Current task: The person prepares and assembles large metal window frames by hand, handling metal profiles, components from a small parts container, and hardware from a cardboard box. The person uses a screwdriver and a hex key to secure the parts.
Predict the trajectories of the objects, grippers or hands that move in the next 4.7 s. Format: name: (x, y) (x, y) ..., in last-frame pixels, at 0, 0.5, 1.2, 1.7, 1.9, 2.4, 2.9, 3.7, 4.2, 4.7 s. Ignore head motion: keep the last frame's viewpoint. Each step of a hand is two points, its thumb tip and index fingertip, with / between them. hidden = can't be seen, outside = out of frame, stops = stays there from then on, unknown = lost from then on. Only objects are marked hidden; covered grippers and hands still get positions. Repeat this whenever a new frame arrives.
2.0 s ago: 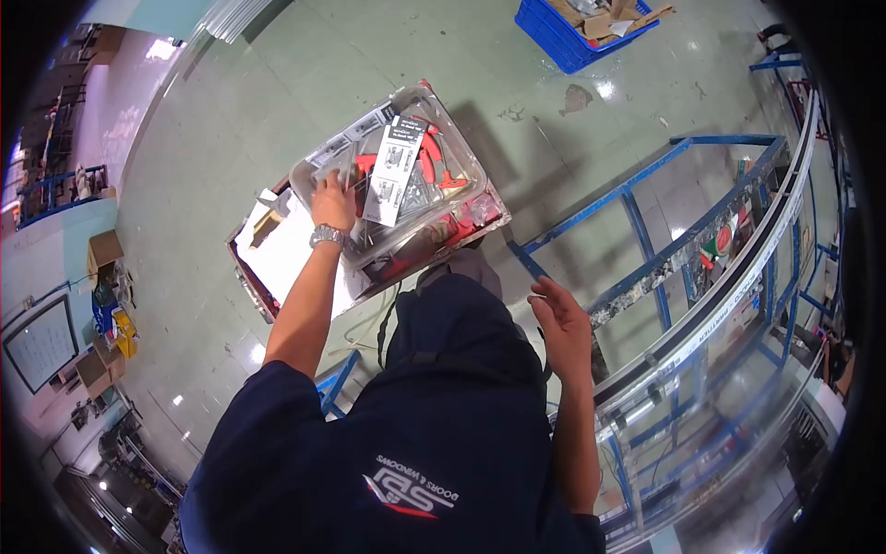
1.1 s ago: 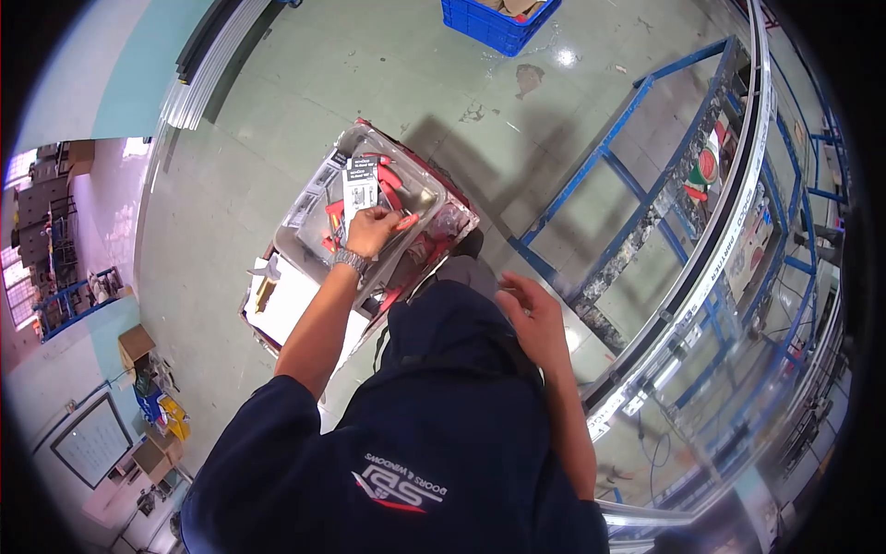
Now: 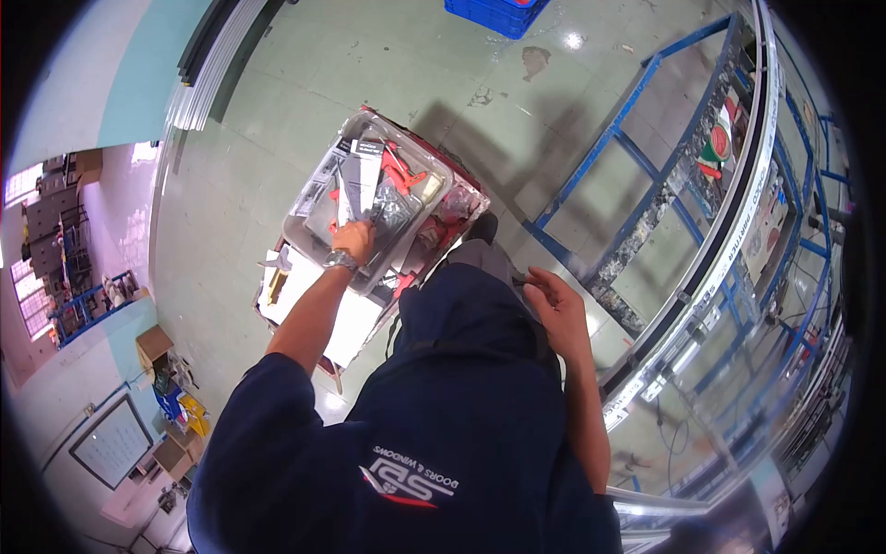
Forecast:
left hand: (373, 231)/(368, 227) (392, 239)/(385, 232) (376, 233)/(368, 227) (421, 206)/(417, 191) (607, 286)/(612, 276) (620, 432)/(626, 414) (611, 423)/(618, 404) (624, 414)/(633, 401) (426, 246)/(414, 249) (393, 194)/(390, 197)
right hand: (529, 289)/(532, 270) (564, 310)/(570, 290) (657, 400)/(667, 386) (662, 411)/(666, 403) (651, 419)/(656, 411) (612, 430)/(613, 429) (630, 417)/(628, 416) (650, 438)/(647, 437) (556, 354)/(566, 327) (540, 319)/(548, 292)

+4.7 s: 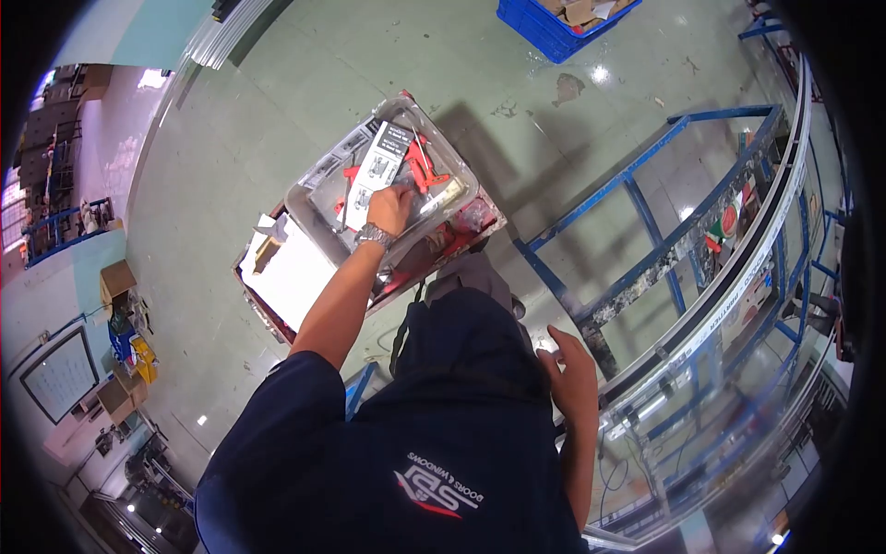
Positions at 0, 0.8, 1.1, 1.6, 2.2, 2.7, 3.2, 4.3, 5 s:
folded instruction leaflet: (377, 173) (377, 173) (377, 175) (416, 197) (400, 211) (400, 211) (413, 202) (380, 169) (380, 169)
small red T-handle hex key: (417, 176) (577, 337) (553, 341) (419, 242) (376, 217) (376, 217) (376, 217) hidden hidden
red T-handle hex key: hidden hidden hidden (362, 176) (362, 176) (381, 141) (373, 139) (373, 139) hidden
left hand: (414, 190)/(409, 191) (590, 326)/(585, 325) (423, 197)/(406, 176) (405, 235)/(394, 211) (358, 209)/(354, 201) (353, 166)/(357, 158) (390, 243)/(381, 239) (422, 230)/(427, 199) (418, 234)/(419, 218)
right hand: (542, 352)/(553, 327) (580, 356)/(599, 337) (557, 363)/(561, 355) (419, 240)/(428, 235) (441, 256)/(444, 240) (512, 260)/(515, 247) (528, 280)/(530, 272) (535, 303)/(538, 293) (425, 238)/(430, 241)

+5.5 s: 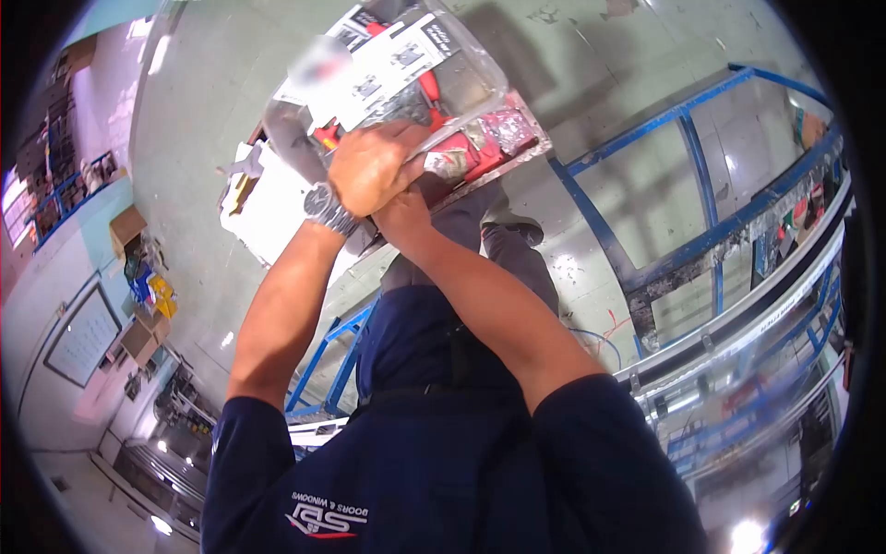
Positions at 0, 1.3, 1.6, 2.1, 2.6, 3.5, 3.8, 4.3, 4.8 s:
clear plastic parts tray: (385, 90) (490, 133) (697, 194) (703, 257) (673, 191) (425, 95) (381, 122) (389, 106) (389, 106)
large red T-handle hex key: hidden hidden (466, 151) (466, 151) (458, 148) (374, 195) (357, 196) (632, 384) (609, 465)
left hand: (421, 160)/(424, 137) (254, 220)/(249, 209) (363, 184)/(356, 176) (402, 127)/(388, 120) (430, 100)/(425, 109) (319, 140)/(326, 148) (302, 146)/(312, 153) (647, 291)/(644, 307) (644, 449)/(659, 435)
right hand: (377, 199)/(376, 187) (568, 197)/(559, 162) (736, 307)/(729, 287) (704, 371)/(699, 342) (702, 323)/(702, 282) (474, 144)/(468, 141) (440, 187)/(462, 184) (626, 409)/(634, 389) (605, 475)/(604, 473)

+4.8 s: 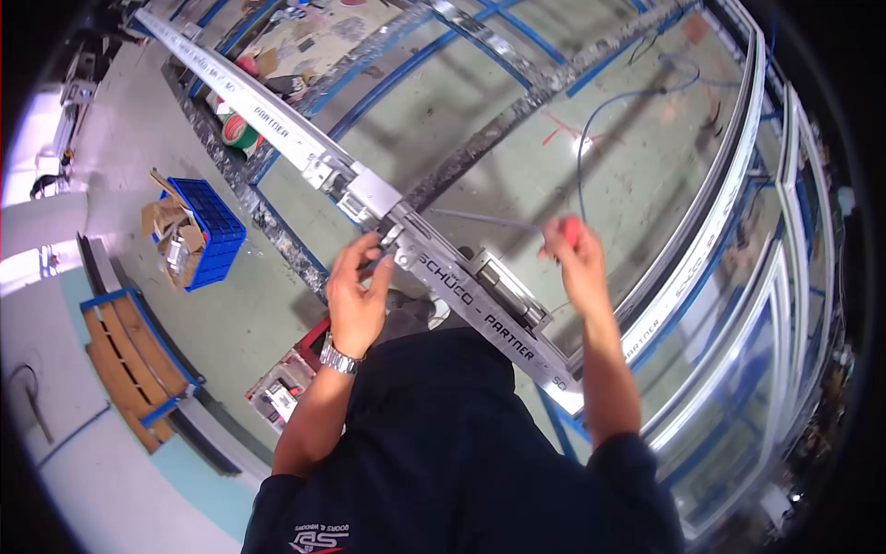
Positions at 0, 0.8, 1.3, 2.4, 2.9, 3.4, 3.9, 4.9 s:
folded instruction leaflet: (282, 402) (282, 402) (282, 402) (282, 402) (282, 402) (282, 402) (282, 402) (330, 427)
large red T-handle hex key: (533, 229) (473, 183) (462, 181) (345, 346) (295, 396) (306, 387) (304, 421) (304, 421)
left hand: (390, 261)/(379, 238) (410, 270)/(378, 233) (407, 272)/(380, 229) (292, 426)/(301, 415) (334, 458)/(336, 453) (317, 445)/(310, 439) (332, 439)/(334, 438) (326, 417)/(322, 414)
right hand: (548, 233)/(547, 235) (500, 166)/(495, 164) (487, 157)/(497, 158) (323, 365)/(327, 352) (276, 417)/(282, 412) (276, 412)/(288, 412) (293, 407)/(296, 398) (334, 385)/(340, 375)

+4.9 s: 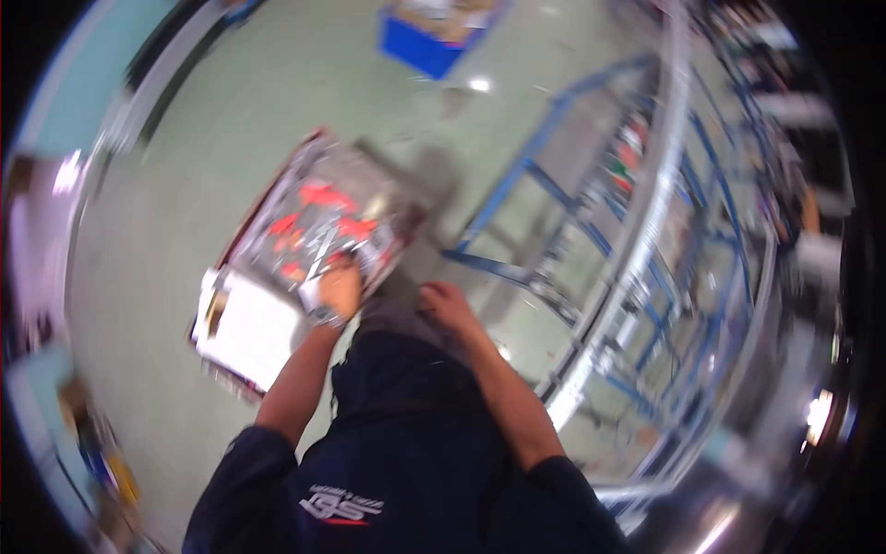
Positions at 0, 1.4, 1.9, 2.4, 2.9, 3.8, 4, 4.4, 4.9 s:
white cardboard box: (249, 328) (249, 328) (249, 328) (249, 328) (261, 328) (251, 331) (218, 385) (225, 505) (258, 532)
folded instruction leaflet: (321, 274) (347, 253) stops
grey pneumatic tool with hose: hidden hidden hidden hidden hidden hidden hidden (233, 358) (235, 341)
left hand: (355, 277)/(354, 268) (300, 242)/(297, 233) (328, 193)/(319, 189) (299, 279)/(284, 261) (251, 370)/(244, 374) (241, 365)/(231, 360) (218, 428)/(211, 419) (242, 542)/(236, 530) outside
right hand: (422, 291)/(421, 288) (374, 267)/(378, 265) (424, 302)/(423, 298) (386, 277)/(387, 275) (362, 251)/(358, 251) (414, 276)/(414, 273) (420, 302)/(423, 297) (279, 364)/(274, 346) (263, 366)/(259, 367)

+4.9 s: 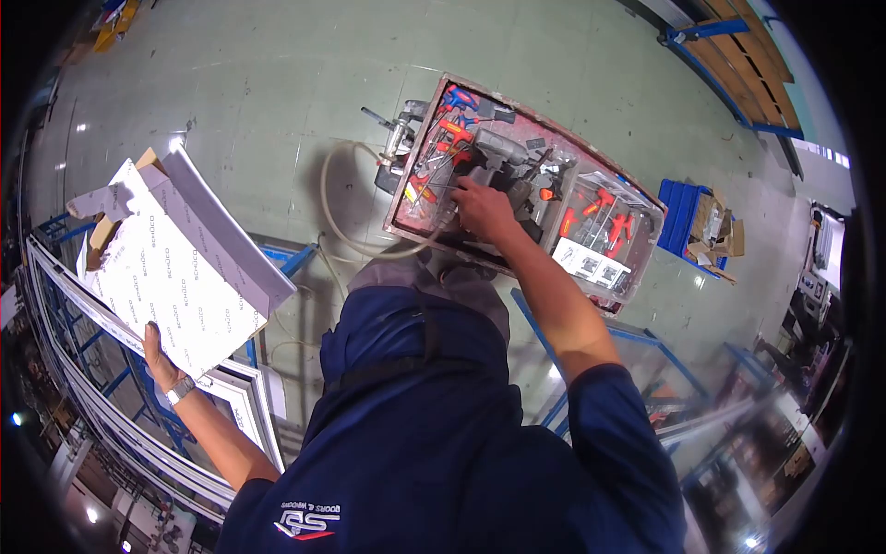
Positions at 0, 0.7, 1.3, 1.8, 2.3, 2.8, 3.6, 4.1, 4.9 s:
white cardboard box: (180, 263) (177, 230) (302, 147) (469, 186) (493, 170) hidden hidden (472, 181) (472, 181)
black and red T-handle hex key: hidden hidden hidden (603, 441) (506, 521) (515, 494) (518, 492) (561, 512) (622, 268)
left hand: (148, 326)/(154, 306) (131, 302)/(139, 281) (202, 214)/(232, 179) (463, 193)/(449, 178) (508, 200)/(507, 147) (633, 357)/(666, 338) (614, 368)/(644, 344) (610, 388)/(611, 379) (579, 266)/(582, 256)
right hand: (466, 205)/(453, 195) (464, 179)/(480, 169) (494, 250)/(495, 246) (600, 432)/(602, 427) (512, 514)/(511, 511) (522, 492)/(523, 487) (527, 489)/(526, 485) (565, 504)/(566, 501) (618, 270)/(611, 270)

